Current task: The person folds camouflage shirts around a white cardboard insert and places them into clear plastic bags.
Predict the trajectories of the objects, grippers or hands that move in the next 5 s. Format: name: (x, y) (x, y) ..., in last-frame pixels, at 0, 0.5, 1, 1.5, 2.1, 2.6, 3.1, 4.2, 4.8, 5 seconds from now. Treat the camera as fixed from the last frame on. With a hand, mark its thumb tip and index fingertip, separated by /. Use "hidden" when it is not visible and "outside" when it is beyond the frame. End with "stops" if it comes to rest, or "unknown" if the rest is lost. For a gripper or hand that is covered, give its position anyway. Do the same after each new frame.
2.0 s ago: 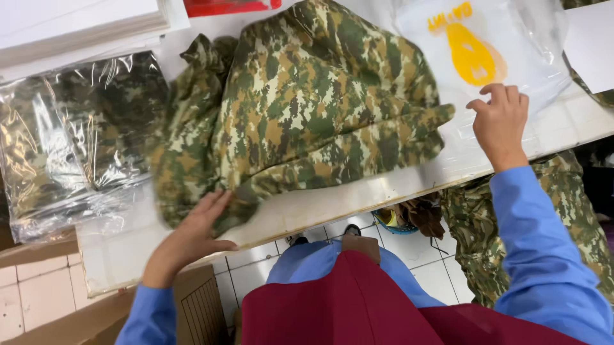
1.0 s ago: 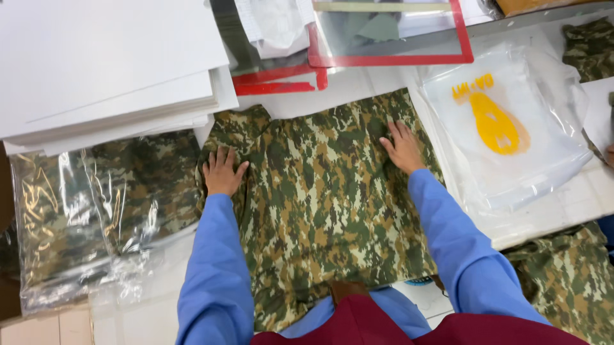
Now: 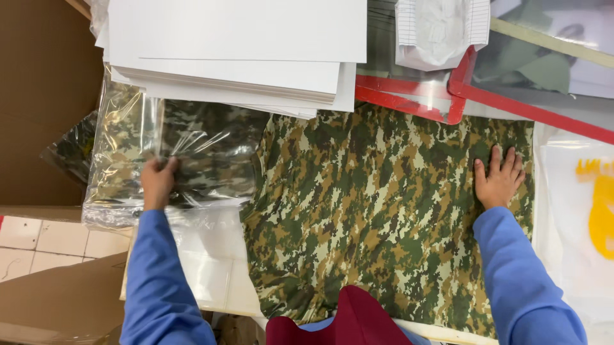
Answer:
stack of bagged camouflage shirts: (168, 153) (139, 142) (144, 152) (171, 161) (173, 155) stops
white cardboard insert: (240, 27) (240, 27) (240, 27) (240, 27) (240, 27) outside outside (242, 51) (257, 99) (335, 236)
left hand: (178, 161)/(177, 163) (90, 156)/(48, 150) (217, 169)/(181, 133) (223, 163)/(194, 139) (303, 174)/(285, 145) (304, 281)/(287, 256) (344, 243)/(335, 217) (302, 139)/(288, 117) (316, 142)/(312, 133) (341, 294)/(309, 244)
right hand: (478, 163)/(497, 147) (480, 163)/(498, 147) (479, 161)/(498, 145) (508, 163)/(529, 146) (439, 167)/(431, 161) (368, 49)/(353, 67) (342, 51)/(296, 47) (324, 142)/(297, 125) (430, 211)/(430, 224) (444, 339)/outside

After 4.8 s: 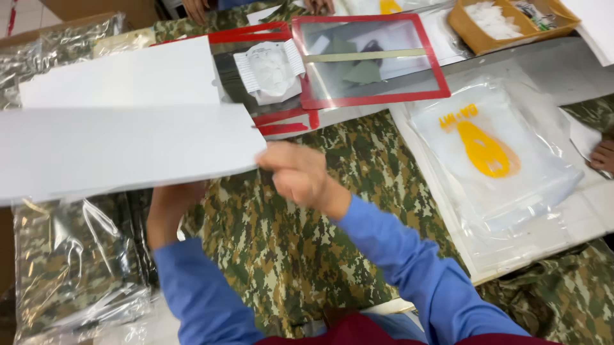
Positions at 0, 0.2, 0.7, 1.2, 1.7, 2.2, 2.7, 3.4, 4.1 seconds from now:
camouflage shirt: (321, 235) (321, 235) (321, 235) (362, 224) (317, 210) (318, 221) (321, 207) stops
white cardboard insert: (125, 151) (234, 234) (333, 225) (273, 254) (237, 259) (240, 257) (242, 218) (267, 206) (267, 206)
left hand: (195, 174)/(195, 172) (259, 282)/(229, 263) (320, 297)/(302, 262) outside outside outside (245, 240)/(226, 235) (227, 236)/(223, 239) (207, 208)/(188, 205)
right hand: (265, 175)/(271, 184) (343, 274)/(345, 282) (390, 238)/(408, 229) (328, 242)/(341, 229) (292, 238)/(314, 224) (297, 240)/(320, 243) (311, 245)/(327, 239) (408, 189)/(411, 175) (388, 149)/(398, 129)

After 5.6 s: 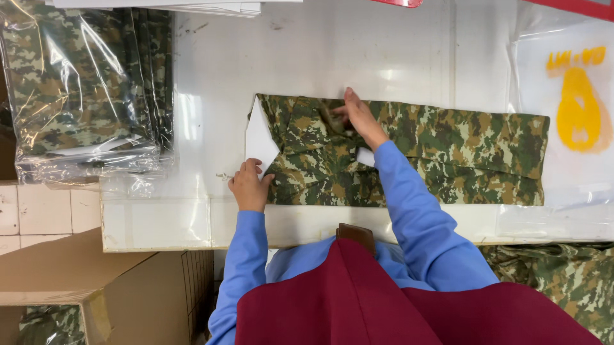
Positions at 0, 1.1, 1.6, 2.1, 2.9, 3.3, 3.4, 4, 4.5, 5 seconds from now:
camouflage shirt: (398, 149) (432, 137) (378, 138) (418, 150) (496, 143) (487, 149) (480, 150) (402, 167) (333, 149) (387, 72)
white cardboard insert: (259, 142) (256, 121) (245, 129) (264, 127) (296, 121) (292, 124) (289, 122) (237, 141) (232, 138) (358, 150)
small clear plastic clip: hidden hidden hidden outside (263, 144) (267, 147) (264, 143) (247, 145) hidden hidden
left hand: (272, 182)/(260, 170) (278, 151)/(271, 154) (277, 155)/(268, 161) (274, 158)/(267, 159) (276, 159)/(272, 162) (275, 156)/(270, 157) (275, 156)/(269, 157) (241, 159)/(232, 160) (224, 176)/(220, 170) (305, 179)/(301, 164)
right hand: (348, 97)/(343, 102) (290, 169)/(287, 167) unknown

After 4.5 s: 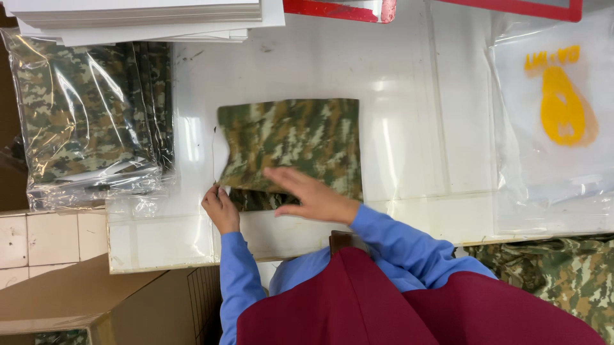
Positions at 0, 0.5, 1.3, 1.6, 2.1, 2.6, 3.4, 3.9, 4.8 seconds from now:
camouflage shirt: (293, 151) (353, 85) (401, 79) (388, 79) (336, 142) stops
white cardboard insert: (221, 153) (343, 156) (392, 160) (382, 159) (345, 219) stops
clear plastic bag with yellow logo: hidden hidden hidden (571, 106) (561, 94) (346, 126) (344, 143) (344, 148) (388, 149)
clear plastic bag with yellow logo: (562, 107) (562, 107) (562, 107) (561, 106) (554, 93) (347, 123) (351, 141) (576, 124) (526, 118)
left hand: (221, 192)/(217, 187) (298, 190)/(294, 176) (303, 172)/(296, 167) (310, 174)/(300, 173) (280, 217)/(262, 206) (329, 181)/(324, 163) (312, 205)/(300, 210) (299, 205)/(296, 211) (348, 209)/(319, 182)
right hand: (282, 217)/(269, 178) (384, 148)/(383, 142) (481, 130)/(486, 116) (519, 130)/(526, 134) (610, 105)/(602, 105) (324, 164)/(318, 153) (339, 197)/(343, 197) (607, 198)/(608, 194) (353, 200)/(348, 203)

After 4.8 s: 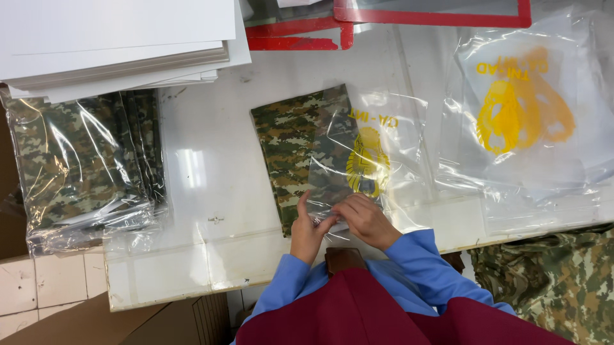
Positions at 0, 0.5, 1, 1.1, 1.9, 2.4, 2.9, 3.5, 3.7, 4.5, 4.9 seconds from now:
camouflage shirt: (309, 158) (309, 158) (311, 169) (312, 180) (323, 188) stops
white cardboard insert: (338, 227) (338, 227) (327, 242) (331, 248) (316, 252) (316, 252) (316, 252) (316, 252) (316, 252) (316, 252) (312, 259)
clear plastic bag with yellow logo: (369, 161) (323, 176) (318, 176) (316, 185) (285, 124) (280, 81) (296, 86) (290, 85) (286, 92) (274, 95) (298, 90)
left hand: (337, 222)/(308, 200) (270, 236)/(257, 215) (282, 240)/(274, 223) (285, 260)/(262, 235) (252, 174)/(240, 162) (244, 125)/(224, 115) (270, 160)/(234, 145) (267, 150)/(250, 134) (274, 168)/(263, 157) (356, 119)/(354, 116) (280, 151)/(278, 132)
right hand: (341, 214)/(337, 217) (367, 205)/(362, 197) (371, 209)/(361, 196) (371, 216)/(369, 200) (347, 134)/(346, 120) (334, 87)/(337, 77) (353, 111)/(357, 103) (351, 104)/(352, 95) (353, 109)/(353, 100) (338, 135)/(354, 109) (354, 135)/(353, 135)

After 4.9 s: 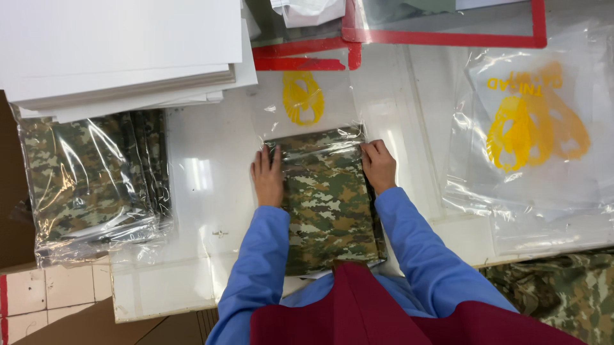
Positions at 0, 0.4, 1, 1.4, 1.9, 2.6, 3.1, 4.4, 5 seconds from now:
camouflage shirt: (324, 199) (315, 204) (303, 185) outside outside (51, 179) (61, 184) hidden hidden
white cardboard insert: (317, 274) (318, 257) (322, 224) (198, 239) outside (72, 233) (93, 231) hidden hidden
clear plastic bag with yellow logo: (305, 103) (303, 170) (304, 205) outside outside (50, 191) (65, 191) hidden hidden
left hand: (286, 164)/(284, 146) (278, 258)/(282, 237) (251, 264)/(257, 248) outside outside (31, 257)/(11, 240) (200, 286)/(194, 267) outside outside
right hand: (361, 149)/(361, 150) (374, 237)/(379, 240) (404, 205)/(394, 204) (381, 254)/(374, 256) (45, 204)/(31, 207) (138, 240)/(125, 229) (274, 272)/(270, 264) outside outside

